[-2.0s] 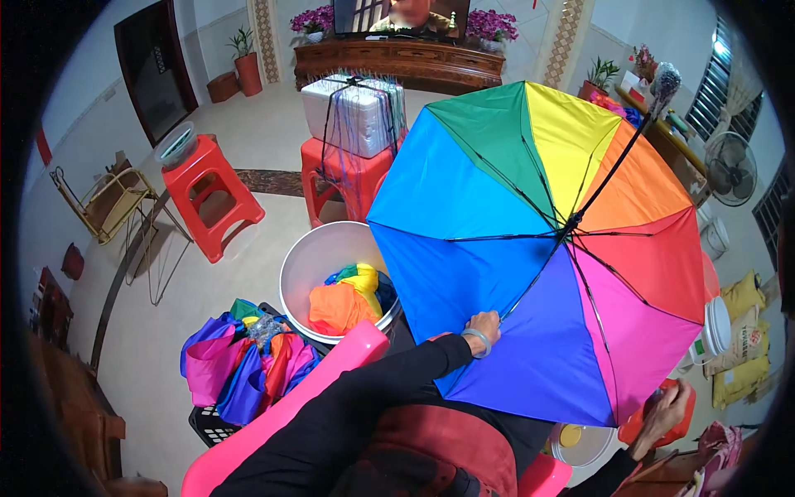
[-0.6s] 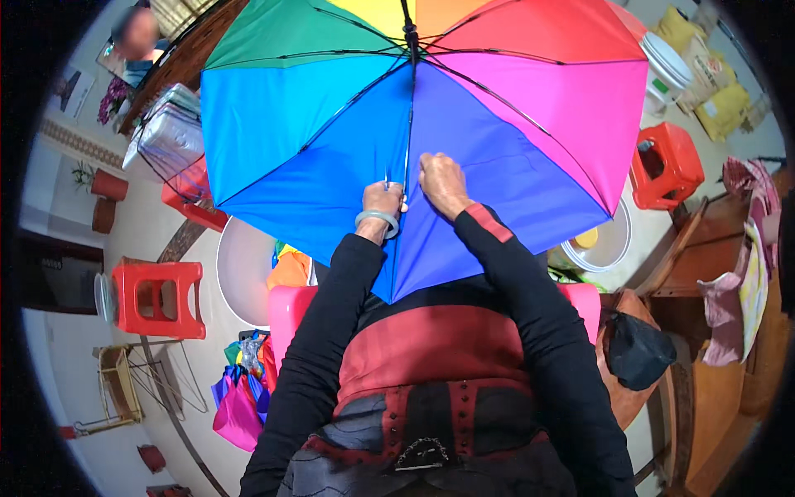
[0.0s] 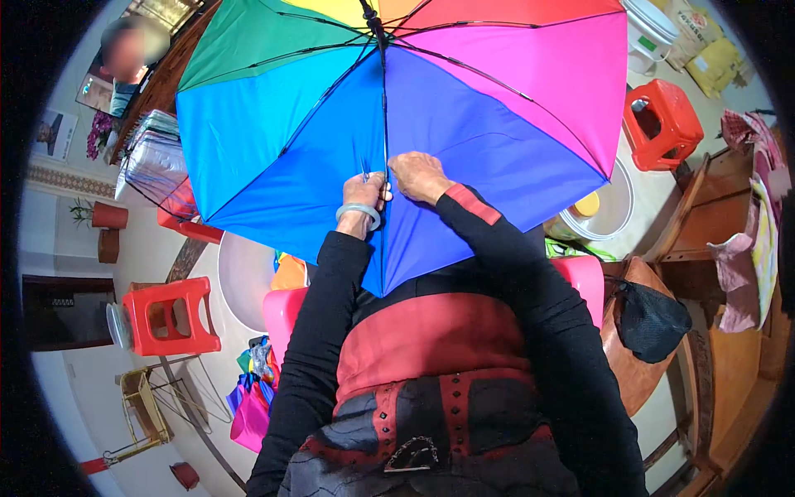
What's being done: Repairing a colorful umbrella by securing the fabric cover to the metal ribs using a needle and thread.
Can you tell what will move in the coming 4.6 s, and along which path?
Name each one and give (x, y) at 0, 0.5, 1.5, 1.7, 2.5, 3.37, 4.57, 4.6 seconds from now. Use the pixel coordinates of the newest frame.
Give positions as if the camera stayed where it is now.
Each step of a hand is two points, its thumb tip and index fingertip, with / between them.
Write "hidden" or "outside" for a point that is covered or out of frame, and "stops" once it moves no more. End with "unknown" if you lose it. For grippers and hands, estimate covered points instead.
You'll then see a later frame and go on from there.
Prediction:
needle with thread: (390, 164) (391, 166) (393, 169) (395, 173) hidden (399, 148) hidden hidden
right hand: (401, 173)/(401, 173) (398, 166)/(404, 171) (401, 153)/(396, 156) (401, 166)/(399, 174) (413, 99)/(409, 104) (409, 158)/(409, 156) (408, 170)/(413, 167) (411, 171)/(415, 167)

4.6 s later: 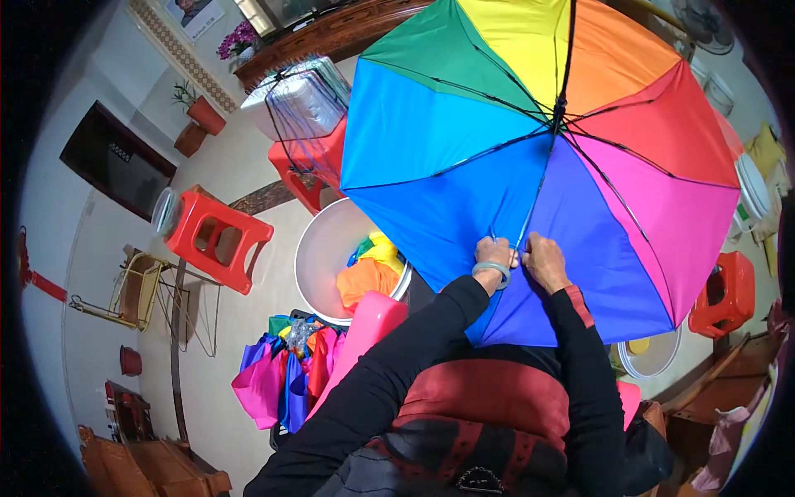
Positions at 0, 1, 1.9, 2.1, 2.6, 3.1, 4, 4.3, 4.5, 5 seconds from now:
small thread snips: (493, 232) hidden hidden (497, 234) (497, 231) (503, 231) (487, 218) (486, 219) (489, 224) (512, 230)
needle with thread: hidden (518, 242) hidden hidden (553, 223) (543, 231) (526, 245) (508, 238) (522, 229) (562, 205)
left hand: (506, 241)/(506, 248) (495, 232)/(493, 238) (508, 239)/(508, 249) (513, 242)/(512, 253) (513, 237)/(511, 246) (518, 247)/(512, 253) (510, 223)/(509, 229) (506, 221)/(504, 229) (506, 226)/(502, 234) (517, 242)/(502, 235)
right hand: (527, 250)/(531, 248) (525, 248)/(524, 245) (525, 240)/(526, 255) (526, 244)/(525, 253) (568, 220)/(570, 222) (616, 235)/(617, 248) (537, 246)/(534, 241) (511, 242)/(512, 238) (537, 225)/(536, 226) (606, 212)/(609, 216)

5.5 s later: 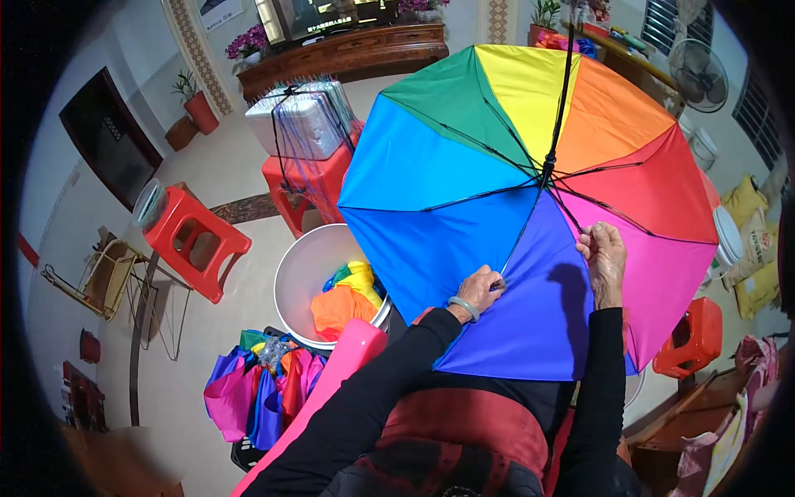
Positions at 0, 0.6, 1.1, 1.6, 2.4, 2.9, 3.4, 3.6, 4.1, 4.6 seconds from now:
small thread snips: (481, 271) (470, 268) (472, 258) hidden hidden (486, 279) (492, 286) (491, 284) (491, 279) (490, 275)
needle with thread: (584, 232) (564, 230) (546, 229) (557, 234) (587, 254) (605, 268) (584, 273) hidden hidden hidden
left hand: (501, 287)/(496, 281) (487, 266)/(486, 273) (486, 265)/(485, 275) (493, 281)/(492, 277) (500, 288)/(498, 285) (485, 289)/(481, 278) (482, 294)/(479, 286) (485, 290)/(479, 289) (489, 290)/(485, 289) (480, 287)/(474, 275)
right hand: (597, 226)/(593, 229) (496, 282)/(496, 284) (552, 230)/(546, 234) (565, 235)/(559, 235) (610, 251)/(603, 250) (614, 260)/(609, 261) (599, 260)/(592, 258) (591, 263)/(585, 265) (604, 270)/(597, 271) (699, 280)/(697, 274)

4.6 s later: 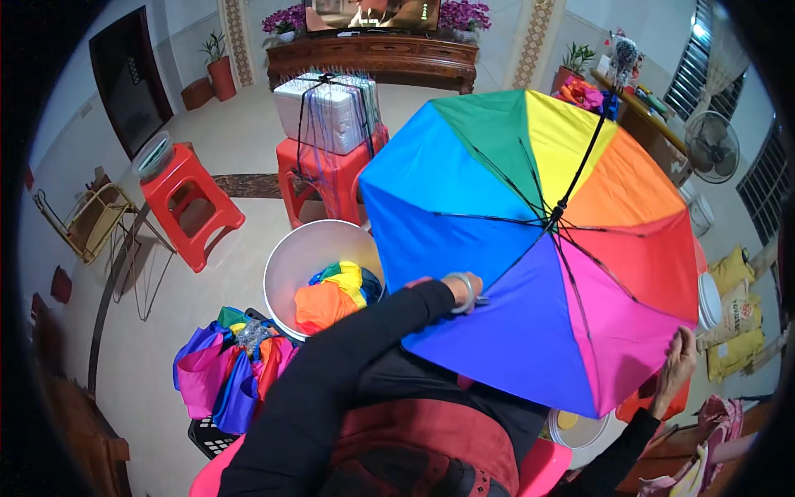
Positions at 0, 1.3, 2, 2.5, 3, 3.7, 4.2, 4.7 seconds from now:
rainbow umbrella: (547, 232) (540, 217) (535, 220) (535, 222) (528, 215) (536, 225) stops
small thread snips: (481, 299) (499, 295) (492, 299) (480, 302) (461, 287) (463, 287) (464, 286) (453, 286)
left hand: (468, 309)/(464, 297) (489, 298)/(484, 298) (483, 310)/(477, 306) (484, 312)/(475, 312) (465, 304)/(465, 310) (471, 298)/(470, 304) (474, 301)/(471, 305) (463, 294)/(462, 299)
right hand: (677, 335)/(676, 330) (629, 363)/(628, 364) (650, 329)/(651, 322) (544, 287)/(543, 292) (506, 296)/(507, 299) (485, 308)/(484, 308) (480, 305)/(481, 306) (485, 310)/(481, 317)

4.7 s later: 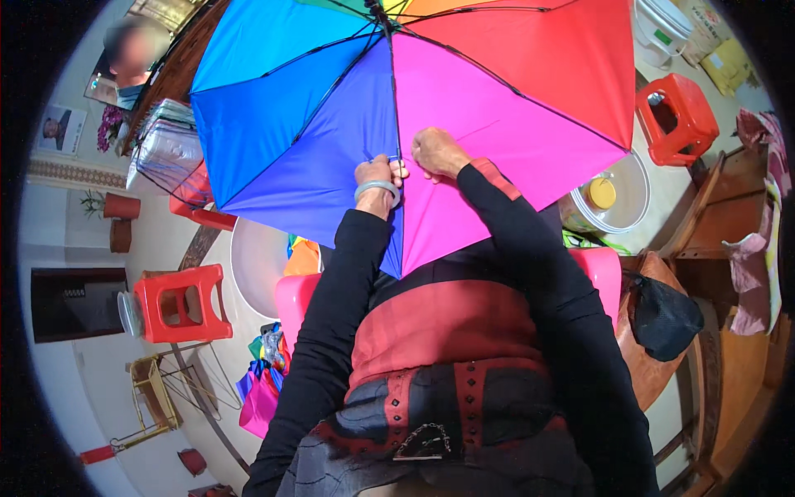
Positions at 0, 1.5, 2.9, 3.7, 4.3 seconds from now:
needle with thread: (414, 153) (406, 149) hidden (413, 141) (404, 139)
right hand: (417, 152)/(420, 162) (408, 146)/(407, 156) (431, 96)/(435, 100) (421, 148)/(425, 148) (411, 146)/(413, 145)

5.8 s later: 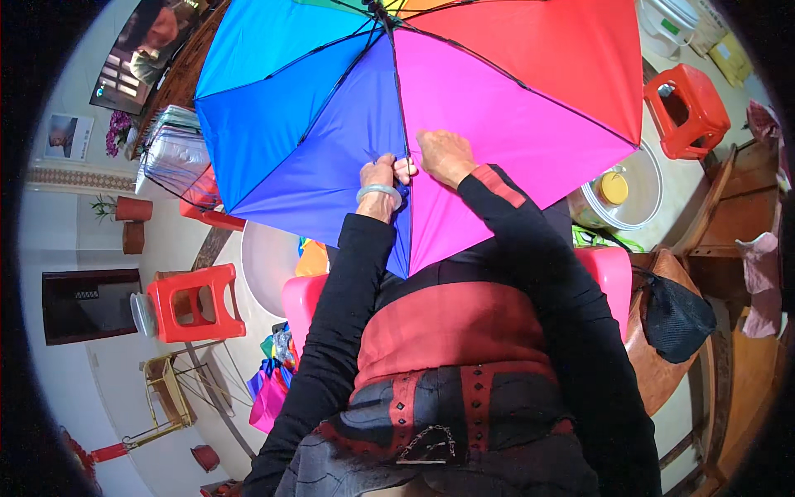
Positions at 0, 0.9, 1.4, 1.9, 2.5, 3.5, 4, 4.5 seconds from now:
small thread snips: (371, 159) (385, 148) (396, 154) (398, 150) (419, 141) (382, 146) (411, 138) (390, 143)
needle with thread: (417, 145) (418, 150) (427, 131) (438, 107) hidden (439, 109) hidden hidden
left hand: (389, 154)/(397, 157) (403, 150)/(407, 156) (410, 150)/(418, 159) (418, 150)/(415, 157) (424, 155)/(422, 152) (396, 148)/(396, 153) (415, 150)/(406, 153) (407, 135)/(407, 140)
right hand: (426, 151)/(427, 145) (425, 149)/(430, 156) (429, 136)/(438, 141) (437, 82)/(439, 89) (425, 66)/(428, 73) (439, 103)/(444, 105) (486, 68)/(490, 73) (423, 101)/(427, 104)

